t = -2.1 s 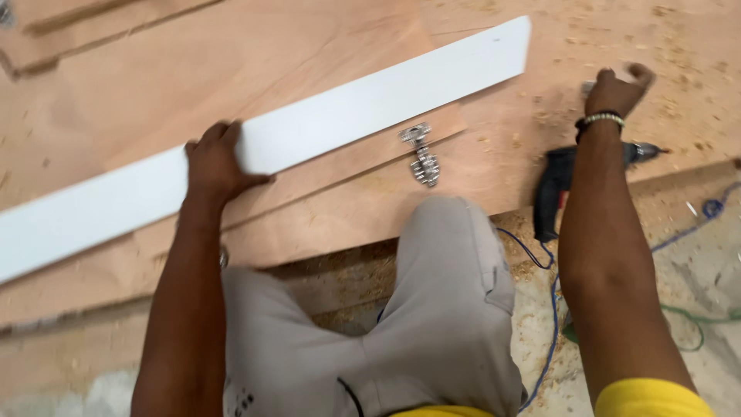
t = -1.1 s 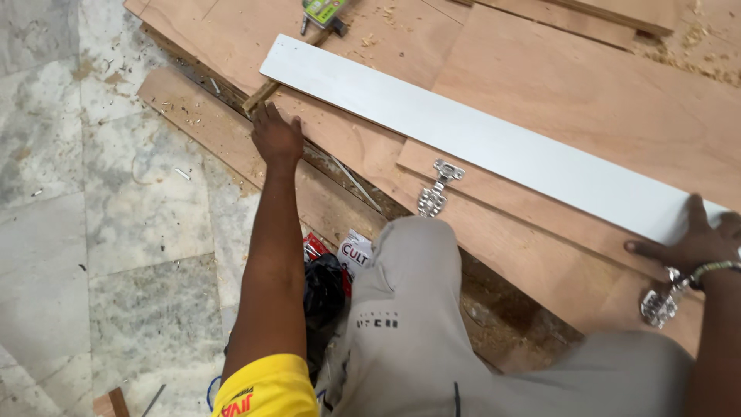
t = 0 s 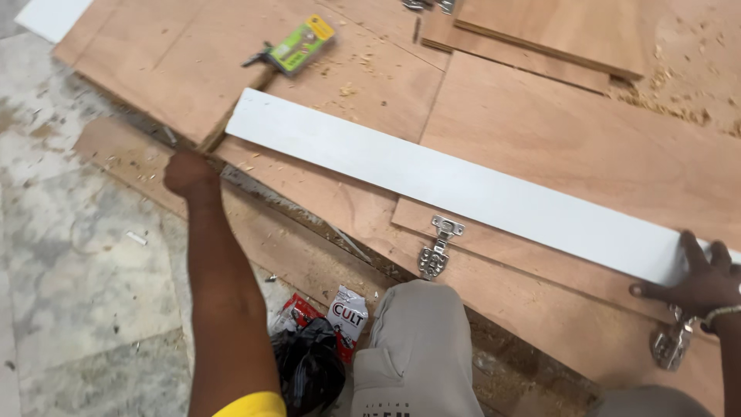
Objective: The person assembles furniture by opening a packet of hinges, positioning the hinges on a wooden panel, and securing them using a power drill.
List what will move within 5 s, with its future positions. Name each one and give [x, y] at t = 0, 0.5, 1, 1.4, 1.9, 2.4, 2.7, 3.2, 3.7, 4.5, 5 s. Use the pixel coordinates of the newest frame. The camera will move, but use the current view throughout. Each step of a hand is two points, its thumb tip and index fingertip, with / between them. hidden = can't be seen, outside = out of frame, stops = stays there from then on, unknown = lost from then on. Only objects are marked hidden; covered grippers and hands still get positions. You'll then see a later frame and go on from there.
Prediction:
long white board: [492, 199] [489, 196] [494, 183] [483, 183] [477, 187] [480, 186] [480, 188] [491, 197] [490, 187] stops
wooden-handled hammer: [237, 107] [212, 89] hidden hidden hidden hidden hidden hidden hidden hidden hidden
clear plastic bag of screws: hidden hidden outside outside outside outside outside outside outside outside [739, 376]
left hand: [204, 156]/[197, 162] [271, 147]/[230, 141] [457, 219]/[486, 156] [446, 217]/[472, 151] [449, 213]/[471, 158] [444, 213]/[469, 153] [443, 216]/[467, 159] [449, 216]/[472, 168] [552, 295]/[552, 266] [594, 320]/[593, 302] [586, 319]/[580, 295]
right hand: [635, 293]/[695, 236] [621, 286]/[675, 227] [669, 302]/[712, 259] [669, 309]/[719, 255] [672, 309]/[731, 246] [670, 305]/[719, 265] [674, 308]/[720, 272] [677, 317]/[739, 260] outside outside [740, 397]/outside

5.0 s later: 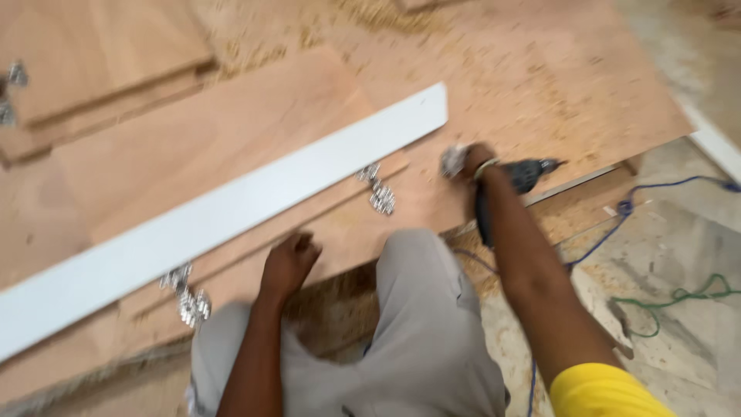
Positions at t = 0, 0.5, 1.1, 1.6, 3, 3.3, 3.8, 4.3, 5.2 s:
corded power drill: [515, 178] [515, 178] [515, 178] [504, 169] [395, 255] [396, 260] [398, 259] [383, 274] [398, 135]
clear plastic bag of screws: [454, 161] [448, 158] [437, 154] stops
left hand: [319, 245]/[308, 233] [320, 242]/[310, 232] [324, 233]/[338, 226] [312, 233]/[315, 218] [265, 217]/[276, 215] [268, 215]/[282, 215] [274, 217]/[286, 217] [285, 217]/[295, 216] [276, 199]/[234, 162]
right hand: [462, 172]/[470, 161] [451, 158]/[456, 156] [337, 244]/[331, 227] [475, 202]/[512, 183] [449, 338]/[424, 284] [448, 341]/[418, 285] [456, 336]/[422, 285] [408, 324]/[407, 287] [430, 157]/[408, 118]

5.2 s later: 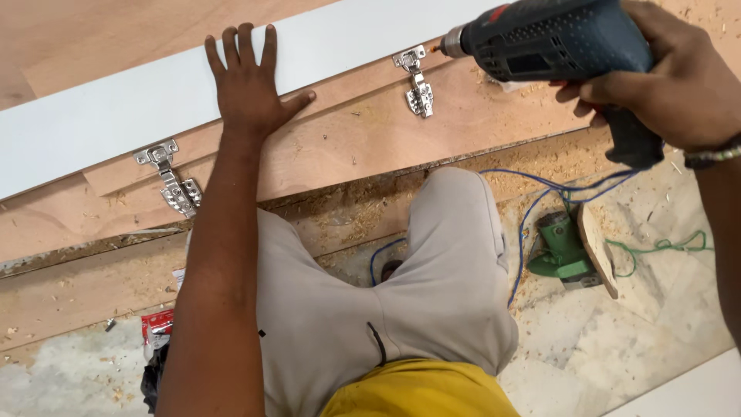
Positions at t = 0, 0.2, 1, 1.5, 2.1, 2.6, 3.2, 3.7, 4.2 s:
corded power drill: [556, 44] [534, 38] [525, 31] [518, 29] [504, 20] [492, 24] [542, 3] [526, 139] [480, 158]
left hand: [313, 95]/[265, 30] [310, 94]/[267, 35] [312, 98]/[271, 40] [313, 99]/[272, 41] [311, 98]/[268, 38] [311, 99]/[268, 40] [306, 95]/[265, 37] [344, 134]/[332, 115] [325, 99]/[336, 103]
right hand: [590, 88]/[577, 21] [575, 71]/[558, 15] [560, 61]/[543, 24] [540, 52]/[564, 55] [537, 46]/[575, 47] [532, 51]/[559, 37] [581, 44]/[578, 26] [526, 189]/[530, 165] [506, 210]/[502, 174]

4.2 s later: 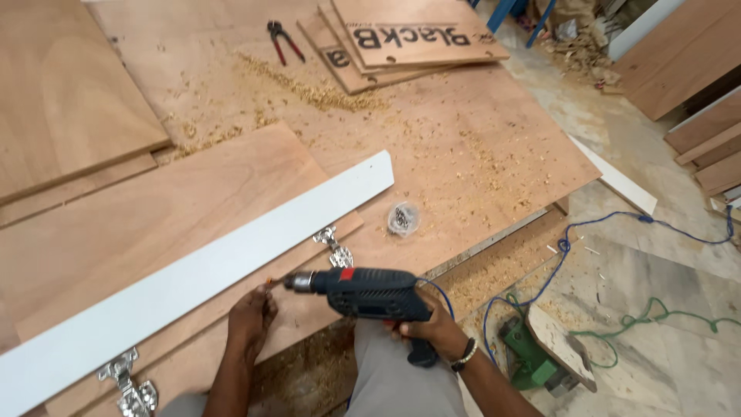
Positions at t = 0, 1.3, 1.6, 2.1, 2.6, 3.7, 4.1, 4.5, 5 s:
corded power drill: [370, 294] [369, 284] [371, 286] [360, 285] [325, 277] [148, 291] [127, 300] [117, 305] [117, 305]
left hand: [263, 288]/[273, 287] [264, 281]/[275, 280] [260, 282]/[272, 287] [255, 279]/[268, 280] [225, 284]/[242, 281] [142, 349]/[105, 296] [135, 327]/[113, 291] [131, 323]/[114, 289] [133, 333]/[112, 292]
right hand: [402, 327]/[396, 299] [402, 312]/[392, 294] [403, 313]/[391, 293] [389, 319]/[381, 291] [353, 309]/[344, 274] [195, 297]/[157, 261] [173, 298]/[134, 271] [164, 305]/[124, 275] [162, 304]/[125, 276]

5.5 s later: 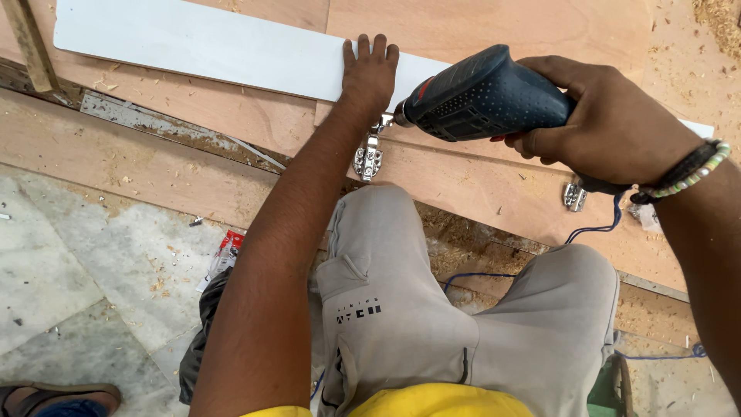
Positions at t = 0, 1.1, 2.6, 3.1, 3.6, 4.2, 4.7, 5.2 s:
corded power drill: [484, 98] [470, 95] [448, 107] [445, 127] [595, 182] [559, 260] [590, 252] [591, 238]
left hand: [370, 101]/[390, 44] [370, 90]/[388, 44] [380, 102]/[389, 46] [369, 109]/[388, 47] [367, 112]/[391, 45] [380, 132]/[392, 44] [497, 159]/[503, 80] [472, 164]/[488, 84]
right hand: [522, 147]/[514, 80] [505, 138]/[508, 69] [490, 143]/[469, 84] [495, 128]/[450, 93] [596, 243]/[638, 185] [563, 309]/[586, 277] [591, 298]/[609, 265] [590, 280]/[596, 261]

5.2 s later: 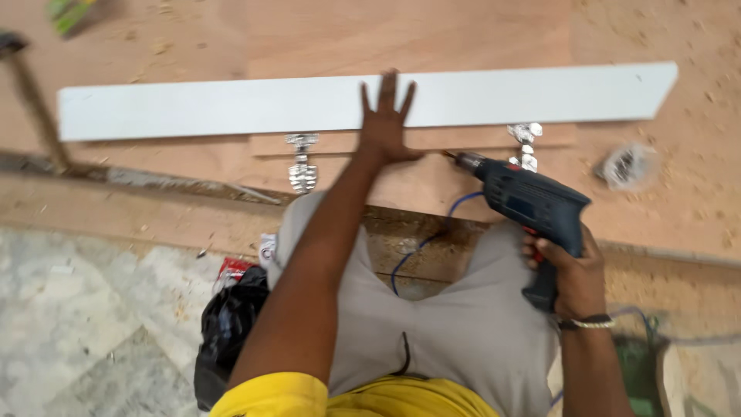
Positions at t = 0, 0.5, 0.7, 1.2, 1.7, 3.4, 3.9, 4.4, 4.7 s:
long white board: [345, 103] [345, 103] [345, 103] [341, 94] [352, 37] stops
corded power drill: [533, 203] [435, 168] [411, 165] [499, 183] [460, 176] [461, 162] [496, 186] [496, 228] [500, 236]
left hand: [421, 160]/[409, 85] [383, 145]/[402, 146] [355, 130]/[388, 132] [365, 104]/[383, 120] [453, 185]/[432, 167] [487, 194]/[435, 165] [523, 189]/[474, 161] [511, 229]/[513, 195] [511, 232]/[517, 201]
right hand: [540, 245]/[546, 224] [460, 220]/[474, 164] [429, 215]/[444, 164] [496, 220]/[496, 206] [442, 223]/[442, 218] unknown

